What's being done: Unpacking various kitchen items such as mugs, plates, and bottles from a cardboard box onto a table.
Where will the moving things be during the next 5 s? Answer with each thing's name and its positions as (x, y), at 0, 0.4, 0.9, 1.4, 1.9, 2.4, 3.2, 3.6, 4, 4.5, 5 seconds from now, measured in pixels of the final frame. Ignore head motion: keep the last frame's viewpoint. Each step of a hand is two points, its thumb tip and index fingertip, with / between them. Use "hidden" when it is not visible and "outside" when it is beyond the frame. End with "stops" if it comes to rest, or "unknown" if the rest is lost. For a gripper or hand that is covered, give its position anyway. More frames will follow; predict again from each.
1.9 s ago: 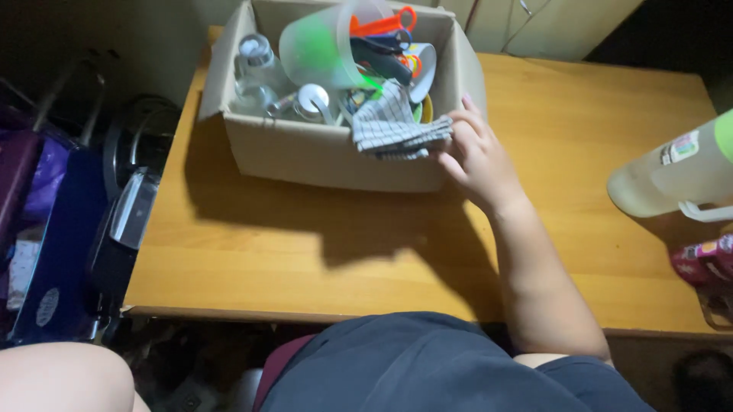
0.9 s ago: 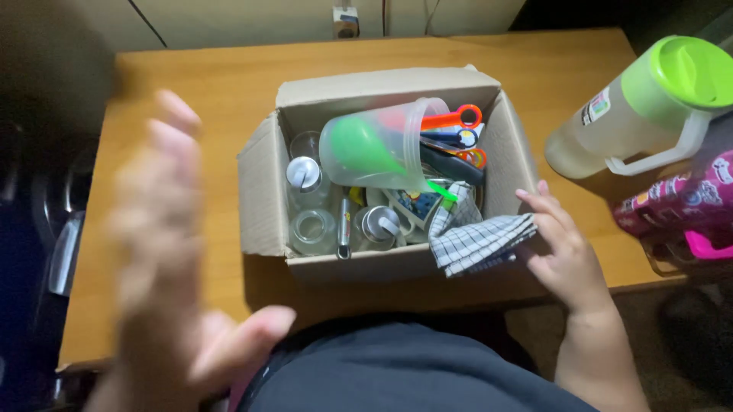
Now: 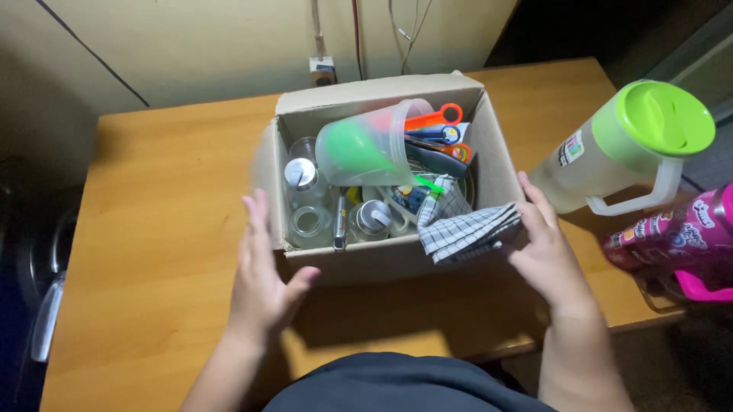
cardboard box: (384, 177) (394, 165) stops
plastic container with scissors and utensils: (372, 144) (372, 144) (392, 136) (384, 131) (117, 112) (94, 129) (120, 130) stops
checkered cloth: (462, 225) (462, 225) (435, 223) (442, 197) (442, 197) (442, 197) (442, 197) (442, 197) (442, 197) (438, 185) (441, 189)
left hand: (323, 266)/(250, 196) (406, 190)/(423, 105) (395, 193)/(404, 133) (402, 200)/(367, 149) (185, 163)/(71, 113) (135, 138)/(81, 144) (150, 136)/(68, 116) (158, 140)/(32, 123) (274, 188)/(276, 147) (305, 185)/(298, 149) (305, 202)/(298, 167)
right hand: (504, 243)/(511, 203) (481, 210)/(474, 200) (443, 208)/(450, 214) (402, 192)/(420, 138) (279, 223)/(267, 176) (284, 217)/(267, 183) (293, 225)/(276, 186) (306, 223)/(290, 186) (415, 189)/(407, 169) (450, 184)/(444, 175) (453, 189)/(446, 183)

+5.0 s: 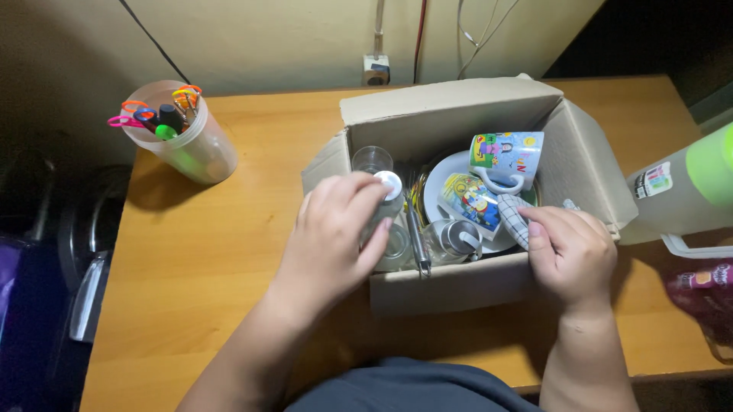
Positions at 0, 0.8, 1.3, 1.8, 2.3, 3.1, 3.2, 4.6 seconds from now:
glass bottle with metal cap and strap: (386, 189) (397, 154) (400, 99) (272, 78) (277, 109) (260, 112) (258, 112) (246, 106)
left hand: (386, 224)/(387, 189) (428, 169)/(402, 114) (402, 182)/(314, 89) (322, 148)/(255, 121) (297, 144)/(259, 127) (286, 148)/(256, 149) (287, 151)/(260, 153) (304, 156)/(276, 131)
right hand: (534, 221)/(524, 213) (482, 232)/(514, 155) (386, 164)/(416, 49) (278, 114)/(268, 31) (287, 116)/(272, 45) (330, 135)/(330, 128) (330, 141)/(332, 134) (355, 141)/(342, 124)

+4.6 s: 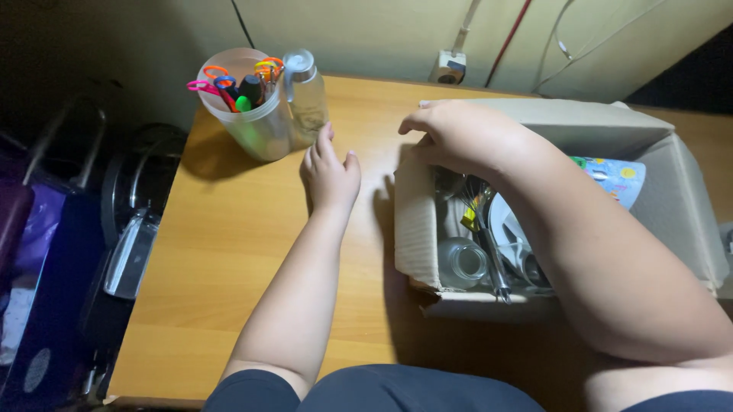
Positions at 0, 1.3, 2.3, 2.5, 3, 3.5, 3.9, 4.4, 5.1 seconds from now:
glass bottle with metal cap and strap: (305, 96) (291, 90) stops
frosted glass bottle without cap: (462, 261) (455, 232) (399, 91) (376, 109) (343, 136) (305, 124) (295, 136) stops
metal whisk: (491, 261) (491, 261) (491, 261) (491, 261) (491, 261) (491, 261) (467, 228) (610, 70) (342, 77)
left hand: (349, 155)/(327, 125) (474, 254)/(460, 216) (409, 174)/(344, 137) (388, 160)/(340, 130) (368, 158)/(322, 134) (335, 152)/(287, 142) (325, 153)/(272, 144) (373, 167)/(361, 146) (408, 175)/(410, 154)
right hand: (418, 153)/(405, 132) (473, 194)/(433, 168) (413, 139)/(398, 26) (378, 137)/(373, 53) (376, 136)/(369, 100) (439, 214)/(446, 221) (450, 206)/(469, 225) (672, 131)/(655, 126) (368, 85)/(363, 75)

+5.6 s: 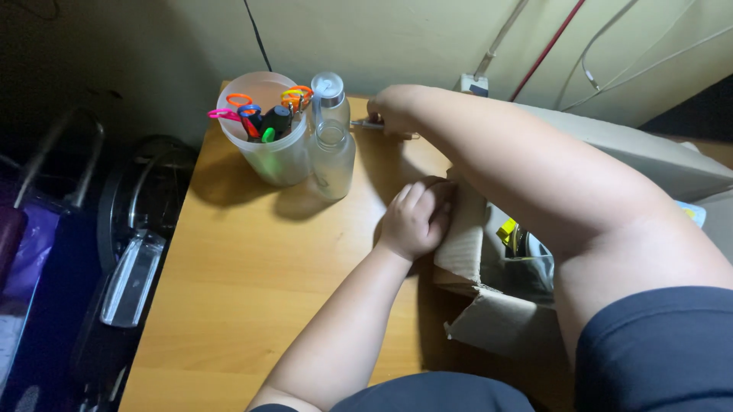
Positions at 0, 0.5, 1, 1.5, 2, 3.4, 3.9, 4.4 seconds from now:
glass bottle with metal cap and strap: (529, 275) (529, 275) (529, 275) (536, 252) hidden (380, 131) stops
metal whisk: (365, 124) (381, 142) stops
small clear drinking glass: (506, 194) (506, 194) (506, 194) (506, 194) (506, 194) (506, 194) (506, 194) (484, 195)
left hand: (445, 207)/(450, 186) (444, 206)/(448, 186) (445, 206)/(450, 188) (440, 202)/(444, 186) (442, 197)/(432, 174) (400, 171)/(392, 152) (444, 202)/(434, 185) (441, 204)/(442, 191)
right hand: (389, 138)/(375, 128) (405, 115)/(389, 83) (608, 334)/(556, 289) (586, 270)/(562, 235) unknown

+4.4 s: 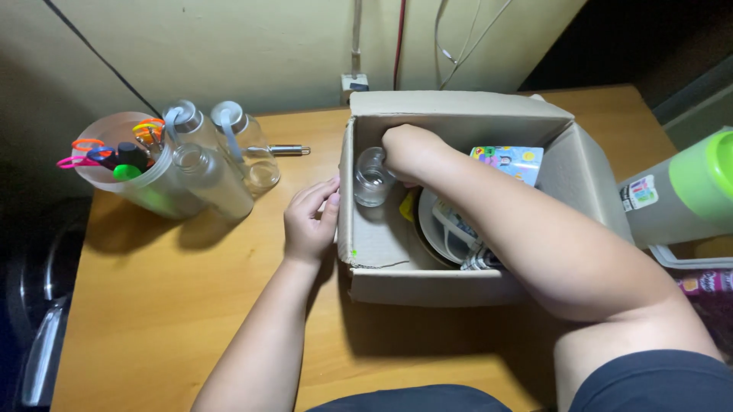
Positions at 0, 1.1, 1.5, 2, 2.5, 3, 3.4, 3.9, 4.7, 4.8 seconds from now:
small clear drinking glass: (372, 176) (314, 175) (295, 184) (286, 182) (278, 180) (272, 192) stops
light blue mug with colorful print: (510, 165) (510, 165) (510, 165) (510, 165) (510, 165) (505, 185) (505, 168) (400, 243) (143, 263) (146, 253)
left hand: (337, 194)/(337, 182) (340, 186)/(284, 143) (320, 203)/(281, 156) (308, 199)/(268, 160) (297, 199)/(277, 168) (389, 250)/(392, 236) (435, 258)/(437, 251) (398, 286)/(325, 194) (181, 273)/(94, 242) (179, 267)/(97, 237)
right hand: (398, 166)/(400, 170) (331, 152)/(333, 156) (336, 162)/(336, 158) (340, 164)/(336, 161) (401, 97)/(400, 87) (531, 177)/(545, 175) (507, 175)/(515, 177) (436, 258)/(422, 254) (373, 250)/(367, 228) (372, 248)/(369, 231)

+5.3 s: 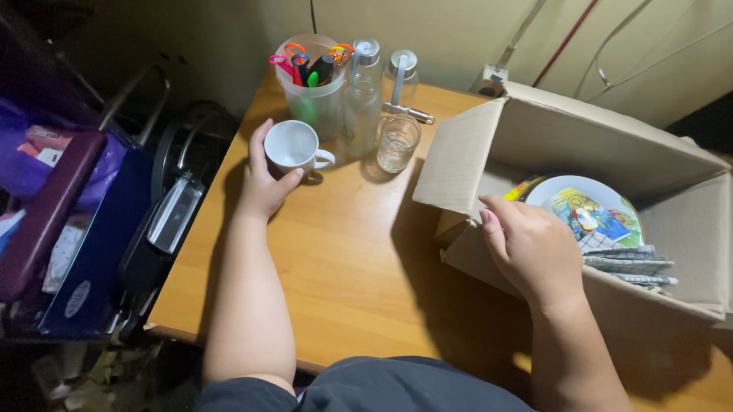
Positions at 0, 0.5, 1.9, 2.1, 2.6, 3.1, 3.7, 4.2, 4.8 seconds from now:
white mug with yellow and blue cartoon: (589, 217) (589, 217) (431, 132) (353, 140) (344, 143) (344, 148) (339, 141) (342, 149) (342, 149)
left hand: (303, 172)/(271, 123) (349, 177)/(321, 148) (456, 172)/(405, 80) (376, 173)/(330, 108) (362, 167)/(322, 119) (357, 173)/(322, 124) (350, 173)/(321, 122) (378, 179)/(388, 132) (541, 203)/(539, 193)
right hand: (485, 213)/(484, 205) (639, 253)/(636, 247) (629, 251)/(624, 261) (626, 247)/(625, 261) (632, 246)/(630, 262) (637, 248)/(634, 262) (640, 248)/(636, 261) (635, 253)/(632, 263) (628, 270)/(625, 273)

